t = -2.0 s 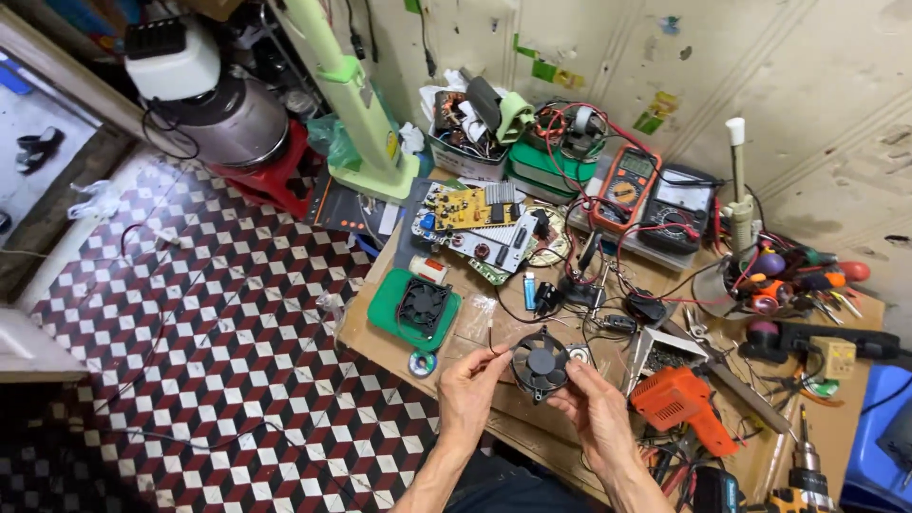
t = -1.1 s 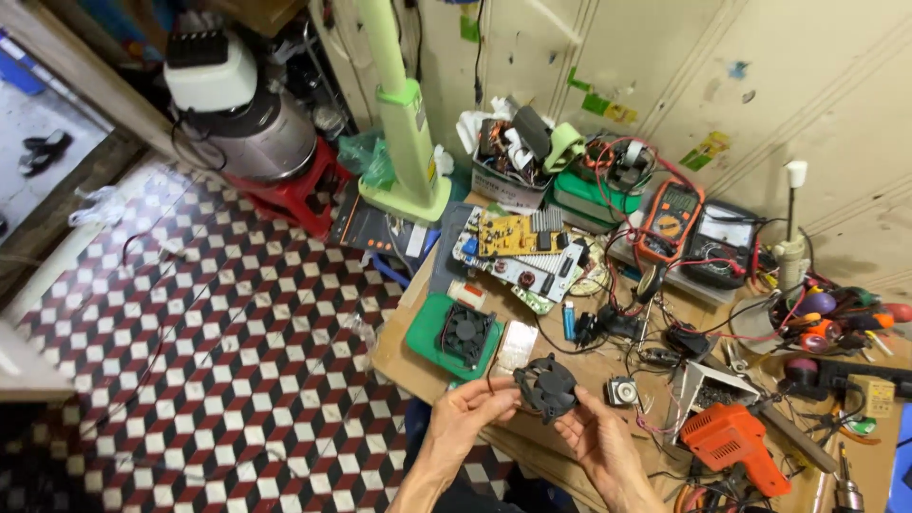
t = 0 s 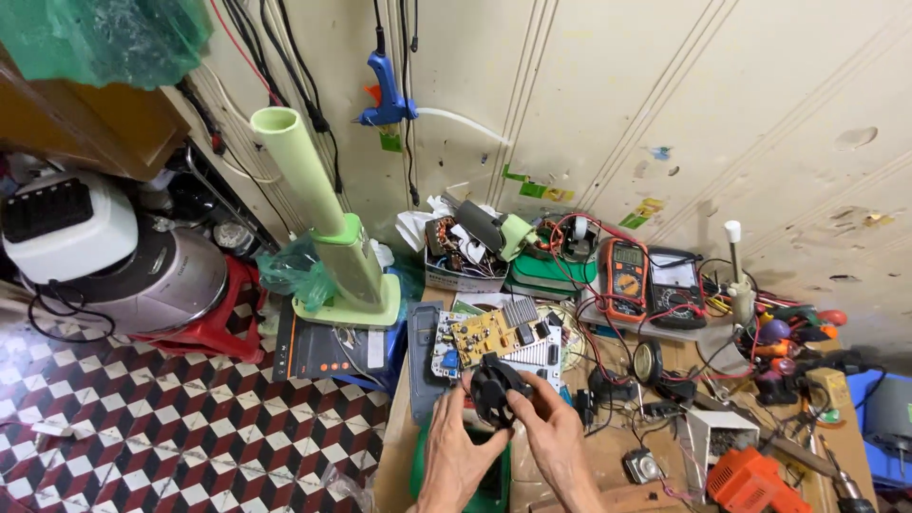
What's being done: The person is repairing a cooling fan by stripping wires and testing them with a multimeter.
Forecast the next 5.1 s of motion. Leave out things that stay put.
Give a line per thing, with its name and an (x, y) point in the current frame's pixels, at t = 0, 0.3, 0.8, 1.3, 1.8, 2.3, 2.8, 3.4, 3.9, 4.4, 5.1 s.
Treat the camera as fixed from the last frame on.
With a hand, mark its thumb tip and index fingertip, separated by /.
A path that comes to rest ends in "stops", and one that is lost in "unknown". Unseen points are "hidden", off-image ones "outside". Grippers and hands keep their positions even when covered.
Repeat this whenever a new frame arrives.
round black cooling fan: (494, 392) (475, 277) (472, 257) (472, 266) stops
square black cooling fan: (474, 464) (474, 464) (474, 464) (474, 464) (483, 482) (482, 476) (481, 477) (593, 473) (594, 466) (583, 505) (589, 507)
left hand: (506, 433)/(463, 371) (496, 307)/(456, 278) (483, 281)/(445, 254) (434, 342)/(434, 332) (493, 506)/(462, 446) outside/(468, 439) outside/(467, 445) (611, 511)/(565, 447) outside outside outside
right hand: (514, 393)/(515, 376) (512, 336)/(534, 298) (553, 419)/(554, 402) (562, 426)/(559, 409) outside outside outside (654, 489)/(634, 477) (622, 484)/(611, 486) outside/(604, 512) outside

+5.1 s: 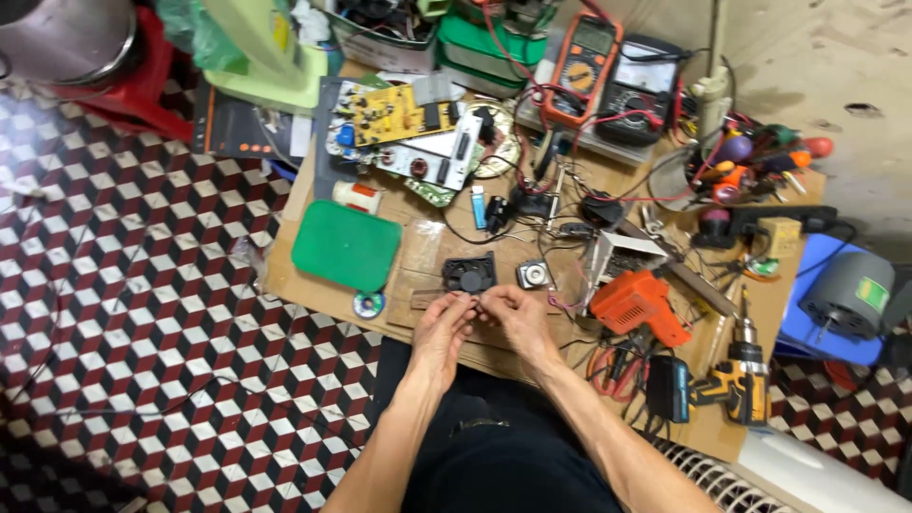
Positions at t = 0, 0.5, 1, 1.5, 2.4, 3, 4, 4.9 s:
left hand: (465, 301)/(462, 298) (434, 298)/(433, 291) (458, 292)/(459, 287) (460, 289)/(460, 287) (482, 291)/(491, 288) (487, 278)/(493, 280) (482, 283)/(486, 280) (474, 281)/(482, 276)
right hand: (488, 299)/(484, 300) (545, 334)/(537, 338) (614, 280)/(612, 270) (586, 270)/(604, 270) (508, 295)/(506, 285) (511, 340)/(504, 333) (504, 307)/(498, 295) (499, 286)/(497, 283)

